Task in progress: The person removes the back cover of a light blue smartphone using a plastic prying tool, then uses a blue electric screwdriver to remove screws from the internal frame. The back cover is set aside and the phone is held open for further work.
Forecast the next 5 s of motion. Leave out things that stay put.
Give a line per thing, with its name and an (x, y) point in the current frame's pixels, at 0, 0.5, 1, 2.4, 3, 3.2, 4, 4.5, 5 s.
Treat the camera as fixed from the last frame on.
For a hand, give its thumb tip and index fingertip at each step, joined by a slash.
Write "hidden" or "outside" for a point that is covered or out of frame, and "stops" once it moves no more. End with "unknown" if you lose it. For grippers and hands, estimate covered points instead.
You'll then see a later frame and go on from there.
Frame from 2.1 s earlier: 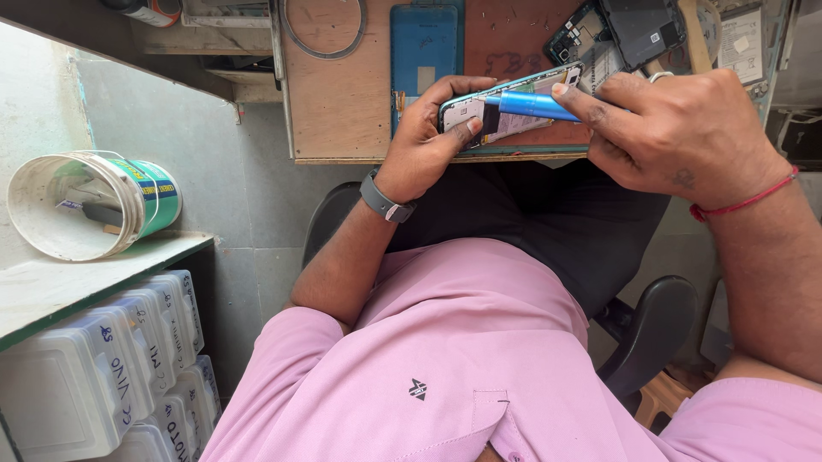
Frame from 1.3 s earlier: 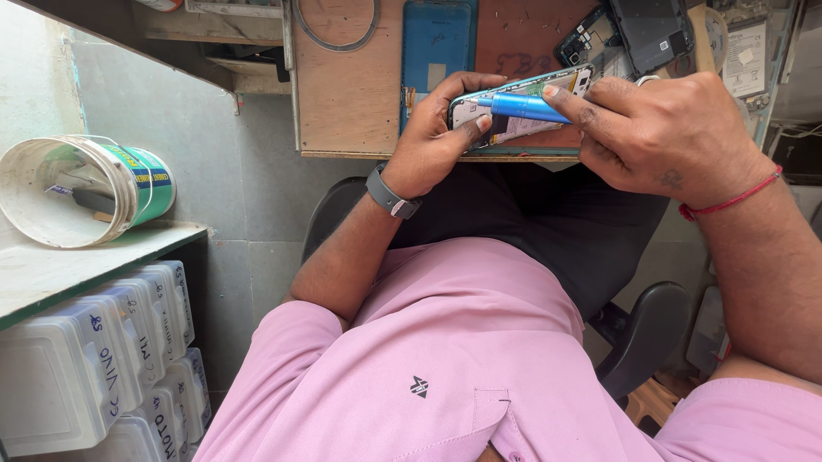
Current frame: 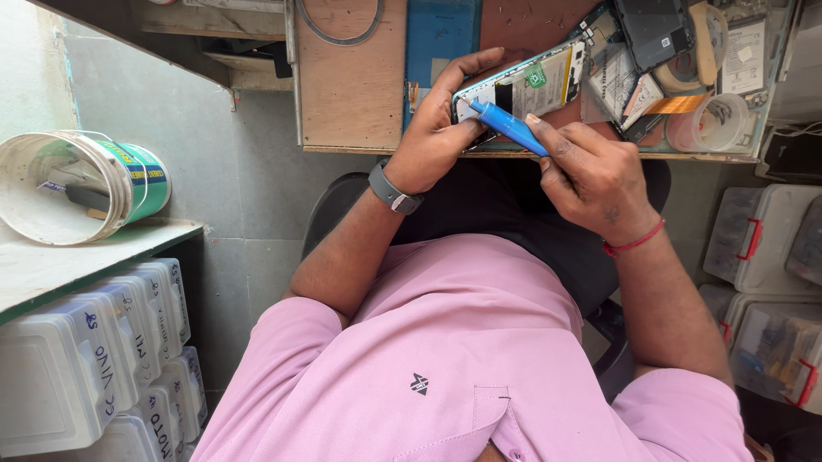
opened light blue smartphone: (519, 92) (520, 95) (521, 96) (528, 97) (523, 101) (524, 101) (530, 106) (529, 108) (527, 118)
blue electric screwdriver: (516, 131) (514, 136) (516, 140) (518, 142) (520, 139) (523, 140) (531, 138) (526, 141) (598, 109)
left hand: (484, 120)/(497, 52) (482, 125)/(502, 55) (480, 130)/(503, 56) (479, 138)/(510, 51) (480, 135)/(506, 55) (482, 134)/(507, 58) (484, 138)/(514, 62) (484, 140)/(513, 63) (479, 136)/(502, 58)
right hand: (551, 158)/(532, 115) (546, 160)/(528, 121) (547, 162)/(529, 124) (542, 169)/(534, 130) (553, 169)/(537, 126) (557, 168)/(538, 124) (572, 162)/(544, 123) (570, 160)/(539, 123) (581, 140)/(609, 103)

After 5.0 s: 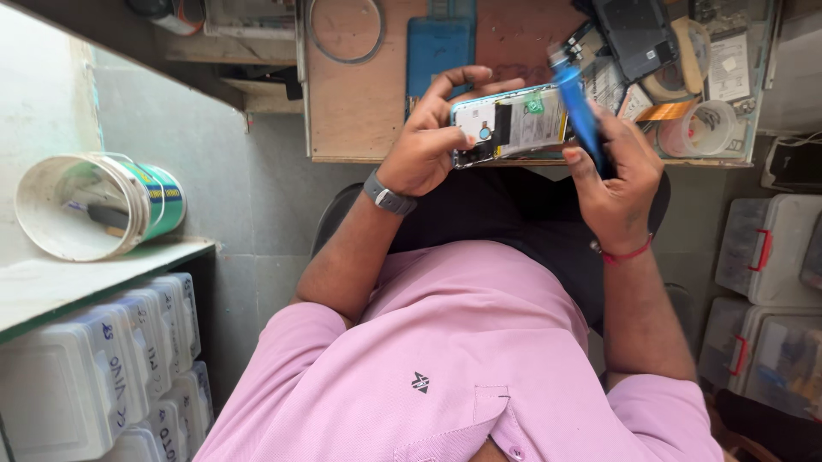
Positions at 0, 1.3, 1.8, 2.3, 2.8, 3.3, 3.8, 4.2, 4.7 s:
opened light blue smartphone: (514, 124) (572, 187) (578, 193) (574, 194) (568, 189) (578, 197) (554, 197) (533, 195) (518, 161)
blue electric screwdriver: (581, 113) (709, 163) (721, 170) (713, 172) (719, 174) (718, 181) (705, 165) (667, 138) (614, 167)
left hand: (469, 143)/(487, 70) (523, 174)/(523, 161) (541, 183)/(539, 171) (529, 178)/(529, 174) (523, 140)/(518, 130) (548, 177)/(543, 173) (523, 132)/(530, 138) (524, 137)/(584, 165) (529, 167)/(518, 98)
right hand: (566, 143)/(591, 108) (625, 177)/(640, 166) (634, 183)/(649, 174) (629, 185)/(645, 174) (633, 185)/(648, 176) (631, 191)/(646, 181) (620, 187)/(633, 172) (626, 173)/(638, 150) (570, 206)/(593, 188)

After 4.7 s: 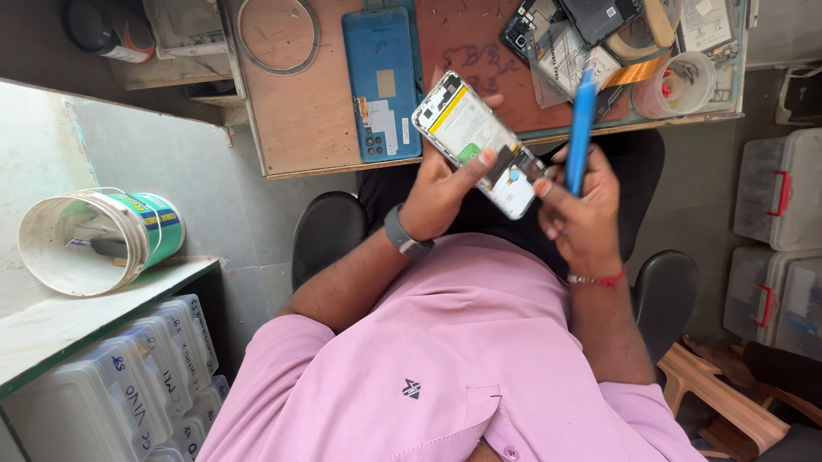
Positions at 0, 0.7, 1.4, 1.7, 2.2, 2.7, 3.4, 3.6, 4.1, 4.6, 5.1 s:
opened light blue smartphone: (479, 144) (480, 107) (475, 103) (475, 107) (475, 109) (476, 108) (465, 107) (466, 105) (473, 101) stops
blue electric screwdriver: (581, 133) (563, 64) (521, 136) (518, 135) (515, 137) (514, 139) (500, 136) (501, 135) (503, 140) (499, 148) (499, 153)
left hand: (484, 149)/(465, 80) (448, 119)/(461, 98) (456, 119)/(455, 90) (454, 121)/(453, 94) (455, 119)/(454, 93) (457, 122)/(455, 93) (447, 115)/(447, 91) (447, 113)/(447, 89) (457, 117)/(456, 89) (459, 117)/(458, 88) (463, 124)/(461, 88)
right hand: (542, 181)/(564, 158) (554, 104)/(559, 89) (536, 165)/(539, 123) (534, 167)/(537, 127) (532, 168)/(532, 131) (531, 169)/(531, 132) (519, 165)/(516, 128) (520, 162)/(516, 127) (523, 169)/(520, 133) (522, 176)/(517, 139) (522, 177)/(516, 143)

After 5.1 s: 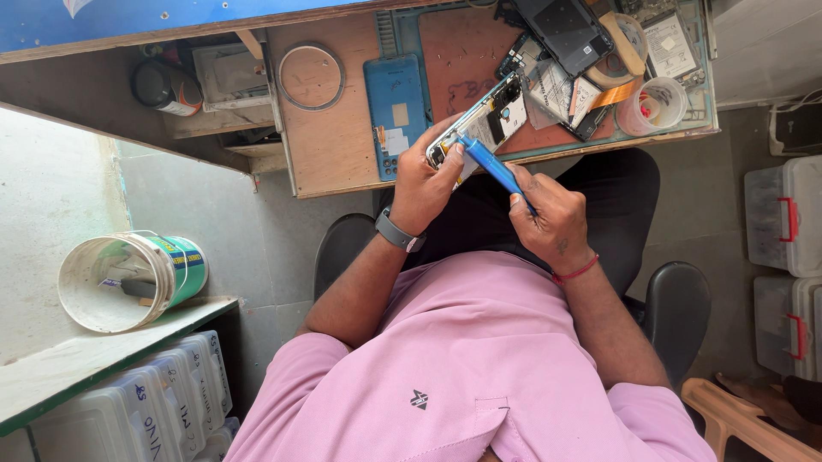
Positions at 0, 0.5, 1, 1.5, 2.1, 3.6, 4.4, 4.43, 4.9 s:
opened light blue smartphone: (477, 126) (479, 129) (478, 130) (480, 131) (482, 131) (484, 131) (495, 142) (495, 143) (486, 145)
blue electric screwdriver: (496, 169) (496, 172) (493, 174) (494, 177) (491, 185) (495, 176) (580, 142) (579, 143) (551, 150)
left hand: (463, 146)/(461, 116) (460, 157)/(463, 116) (455, 160)/(464, 119) (454, 163)/(466, 120) (451, 163)/(467, 120) (454, 162)/(468, 117) (448, 174)/(474, 127) (448, 174)/(472, 128) (448, 173)/(466, 131)
right hand: (517, 191)/(510, 160) (516, 192)/(507, 164) (514, 195)/(504, 166) (515, 197)/(505, 169) (513, 202)/(502, 172) (516, 200)/(508, 169) (588, 180)/(592, 148) (587, 180)/(592, 145) (566, 179)/(569, 145)

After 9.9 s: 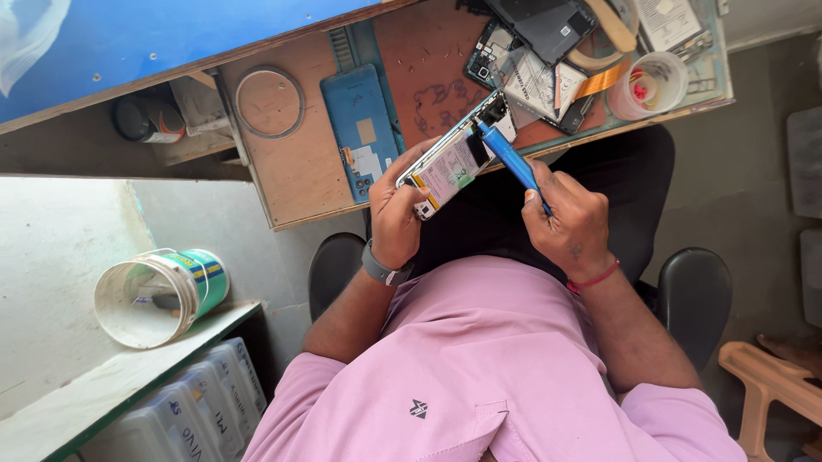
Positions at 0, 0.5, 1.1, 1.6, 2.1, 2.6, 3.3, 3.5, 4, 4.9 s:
opened light blue smartphone: (456, 155) (460, 166) (455, 162) (520, 205) (516, 253) (516, 251) (517, 251) (514, 252) (511, 253) (507, 257)
blue electric screwdriver: (514, 160) (516, 168) (545, 132) (644, 128) (630, 196) (632, 196) (628, 196) (621, 199) (611, 195) (606, 199)
left hand: (417, 195)/(436, 145) (420, 211)/(436, 162) (414, 196)/(428, 158) (454, 217)/(480, 179) (500, 227)/(501, 214) (468, 216)/(459, 221) (490, 239)/(489, 227) (487, 242)/(474, 244) (467, 223)/(460, 225) (490, 228)/(483, 225)
right hand: (534, 190)/(527, 158) (536, 188)/(528, 155) (560, 145)/(550, 123) (571, 171)/(570, 159) (560, 230)/(559, 212) (561, 228)/(561, 214) (559, 230)/(558, 211) (553, 229)/(557, 213) (551, 227)/(552, 206) (545, 233)/(547, 211)

